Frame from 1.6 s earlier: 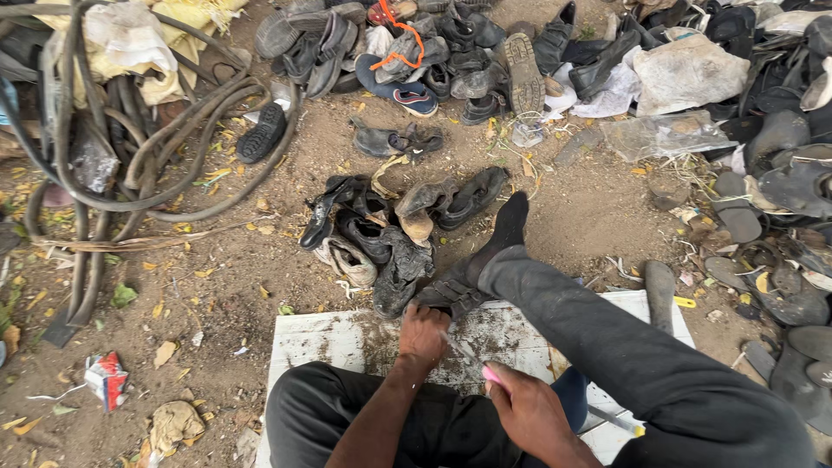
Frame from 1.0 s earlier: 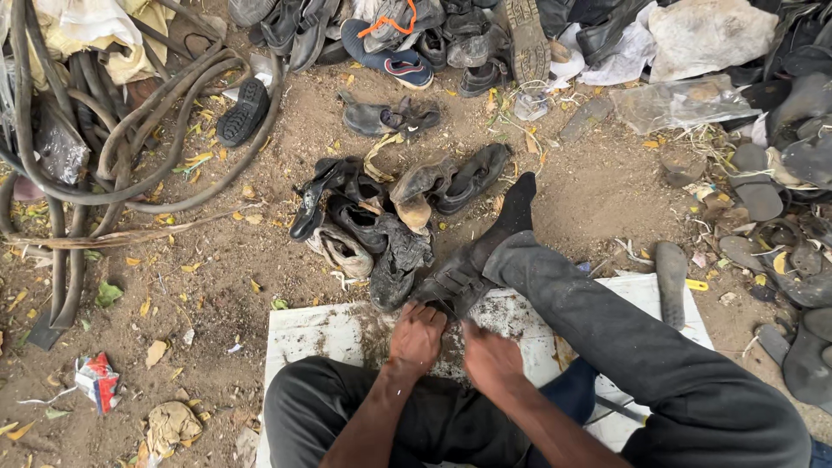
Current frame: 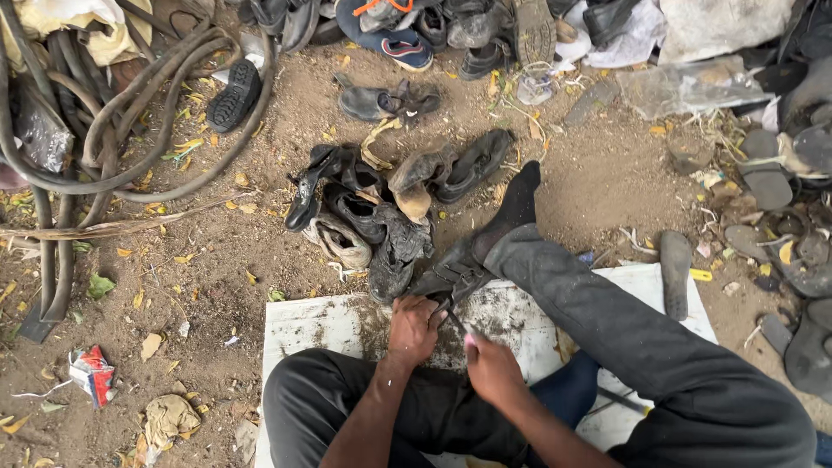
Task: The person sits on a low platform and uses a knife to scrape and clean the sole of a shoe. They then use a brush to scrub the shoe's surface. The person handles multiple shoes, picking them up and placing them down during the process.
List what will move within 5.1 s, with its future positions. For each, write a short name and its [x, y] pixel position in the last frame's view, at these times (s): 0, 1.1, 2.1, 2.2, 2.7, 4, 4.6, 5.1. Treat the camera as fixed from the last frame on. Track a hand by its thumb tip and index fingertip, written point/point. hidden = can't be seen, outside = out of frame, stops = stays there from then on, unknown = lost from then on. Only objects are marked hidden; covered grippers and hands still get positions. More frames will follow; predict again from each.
knife with pink handle: [462, 330] [467, 382] [471, 383] [467, 384] [485, 390] [511, 323] [499, 322] [490, 345]
black leather strap shoe: [450, 278] [466, 299] [489, 301] [482, 301] [490, 312] [429, 298] stops
left hand: [441, 315]/[436, 311] [467, 324]/[463, 336] [478, 330]/[473, 336] [479, 328]/[477, 337] [462, 364]/[462, 367] [487, 289]/[474, 294] [477, 290]/[478, 287] [464, 274]/[462, 281]
right hand: [468, 344]/[468, 336] [466, 392]/[466, 383] [466, 391]/[469, 387] [462, 393]/[461, 395] [485, 401]/[479, 402] [515, 329]/[514, 332] [491, 340]/[495, 340] [497, 362]/[494, 356]

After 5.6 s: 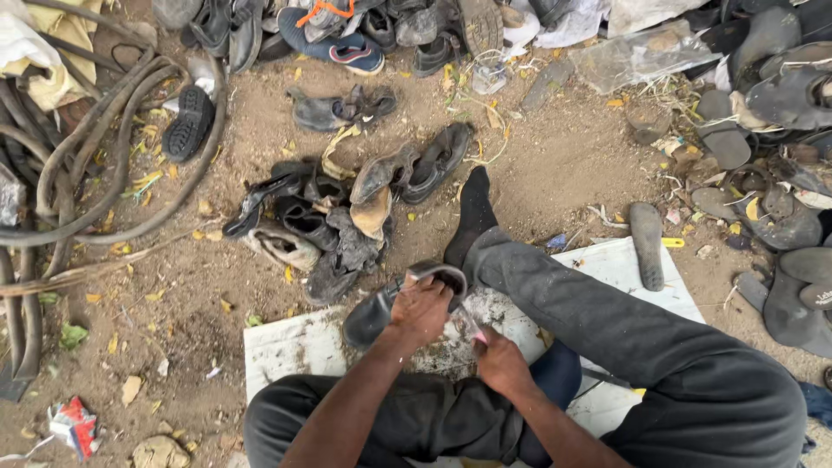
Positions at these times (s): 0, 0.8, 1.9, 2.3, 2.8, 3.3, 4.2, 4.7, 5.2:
knife with pink handle: [473, 328] [447, 329] [481, 330] [471, 323] [457, 355] [452, 382] [487, 361] [478, 389] [462, 371]
black leather strap shoe: [397, 307] [391, 309] [406, 299] [437, 319] [432, 320] [442, 300] [448, 272] [451, 279] [435, 295]
left hand: [447, 315]/[441, 293] [443, 314]/[435, 305] [442, 283]/[433, 279] [456, 289]/[449, 289] [432, 287]/[429, 294] [461, 321]/[418, 289] [458, 297]/[418, 275] [452, 300]/[432, 297] [422, 293]/[432, 318]
right hand: [477, 344]/[481, 334] [448, 344]/[451, 343] [486, 356]/[480, 359] [476, 334]/[477, 336] [458, 357]/[463, 364] [448, 374]/[449, 379] [490, 375]/[491, 376] [477, 406]/[480, 404] [458, 383]/[462, 383]

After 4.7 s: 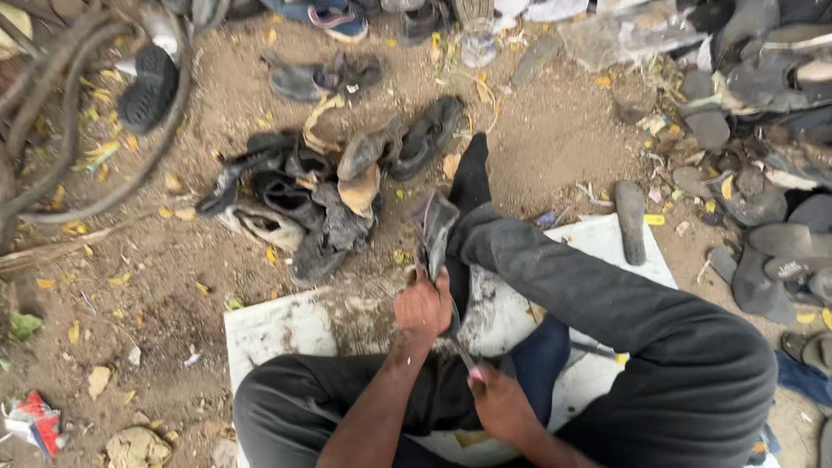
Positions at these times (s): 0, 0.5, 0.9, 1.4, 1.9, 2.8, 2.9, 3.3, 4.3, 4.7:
knife with pink handle: [468, 361] [450, 345] [463, 302] hidden hidden [427, 308] [430, 306] [441, 299] [473, 279] [487, 285]
black leather strap shoe: [439, 254] [423, 270] [400, 267] [395, 291] [391, 295] [388, 325] [387, 324] [392, 400] hidden hidden
black shoe sole: hidden hidden hidden [434, 248] [434, 248] [434, 248] [434, 248] [434, 248] [441, 269] [379, 323]
left hand: [441, 274]/[419, 272] [409, 268]/[419, 294] [375, 272]/[362, 238] [406, 236]/[398, 241] [407, 248]/[400, 249] [375, 271]/[368, 275] [367, 275]/[359, 274] [350, 357]/[346, 360] [446, 294]/[425, 294] [346, 344]/[336, 334]
right hand: [468, 378]/[470, 376] [448, 357]/[450, 357] [474, 336]/[474, 326] [427, 254]/[421, 226] [435, 274]/[426, 249] [434, 314]/[433, 309] [447, 332]/[439, 316] [467, 372]/[469, 368] [489, 310]/[486, 296] [499, 316]/[500, 289]

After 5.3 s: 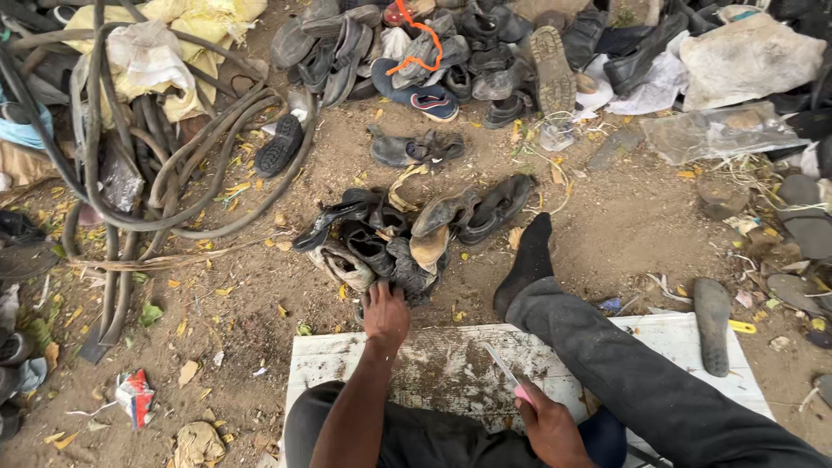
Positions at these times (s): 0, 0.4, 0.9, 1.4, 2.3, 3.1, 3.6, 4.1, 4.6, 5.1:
knife with pink handle: [508, 374] [497, 371] [510, 379] [488, 373] [455, 372] hidden hidden [476, 384] hidden hidden
muddy grey shoe: [397, 277] [436, 343] [442, 350] [428, 356] [428, 350] [420, 329] [424, 339] [427, 333] hidden hidden
beige lace-up sneaker: [429, 248] [422, 281] stops
dirty crumpled scrap: hidden hidden hidden hidden hidden [423, 356] [752, 175] hidden hidden hidden
left hand: [407, 302]/[397, 292] [458, 369]/[435, 364] [447, 352]/[438, 321] [417, 335]/[411, 341] [439, 318]/[412, 302] [431, 375]/[415, 379] [575, 308]/[576, 258] [433, 343]/[426, 312] [511, 271]/[499, 253] [542, 268]/[526, 266]
right hand: [522, 403]/[523, 379] [510, 400]/[511, 376] [514, 398]/[517, 371] [472, 389]/[481, 378] [438, 382]/[458, 368] [429, 379]/[444, 366] [437, 382]/[450, 372] [484, 403]/[485, 398] unknown

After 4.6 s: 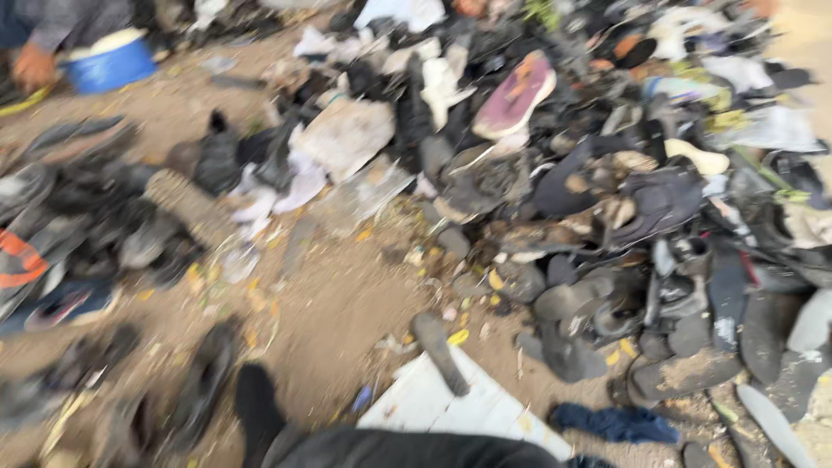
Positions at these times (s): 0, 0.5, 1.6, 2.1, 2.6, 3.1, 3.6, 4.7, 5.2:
left hand: outside [279, 442]/[262, 452] outside outside outside outside outside outside outside

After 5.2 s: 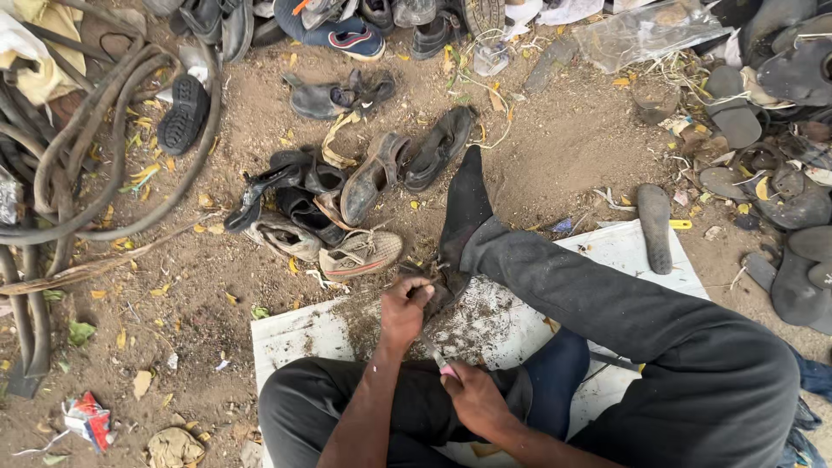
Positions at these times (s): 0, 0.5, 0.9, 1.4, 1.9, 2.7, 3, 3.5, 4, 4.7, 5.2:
knife with pink handle: [442, 364] [446, 358] [475, 349] [484, 327] [489, 350] [479, 353] [491, 353] [489, 337] [505, 322] [490, 317] [473, 314]
muddy grey shoe: [424, 294] [428, 298] [448, 289] [459, 306] [464, 306] [474, 297] [486, 296] [482, 302] [442, 309] [420, 282] [418, 282]
left hand: [431, 291]/[431, 285] [439, 325]/[424, 306] [460, 295]/[451, 301] [469, 294]/[460, 303] [470, 296]/[459, 315] [472, 288]/[473, 299] [485, 286]/[481, 300] [489, 315]/[483, 302] [494, 311]/[483, 310] [471, 282]/[460, 285] [461, 275]/[456, 291]
right hand: [443, 380]/[444, 379] [449, 376]/[454, 376] [471, 358]/[471, 361] [484, 335]/[485, 339] [486, 356]/[488, 354] [475, 366]/[479, 363] [486, 356]/[491, 349] [483, 341]/[480, 343] [503, 329]/[501, 322] [489, 327]/[488, 313] [471, 323]/[471, 314]

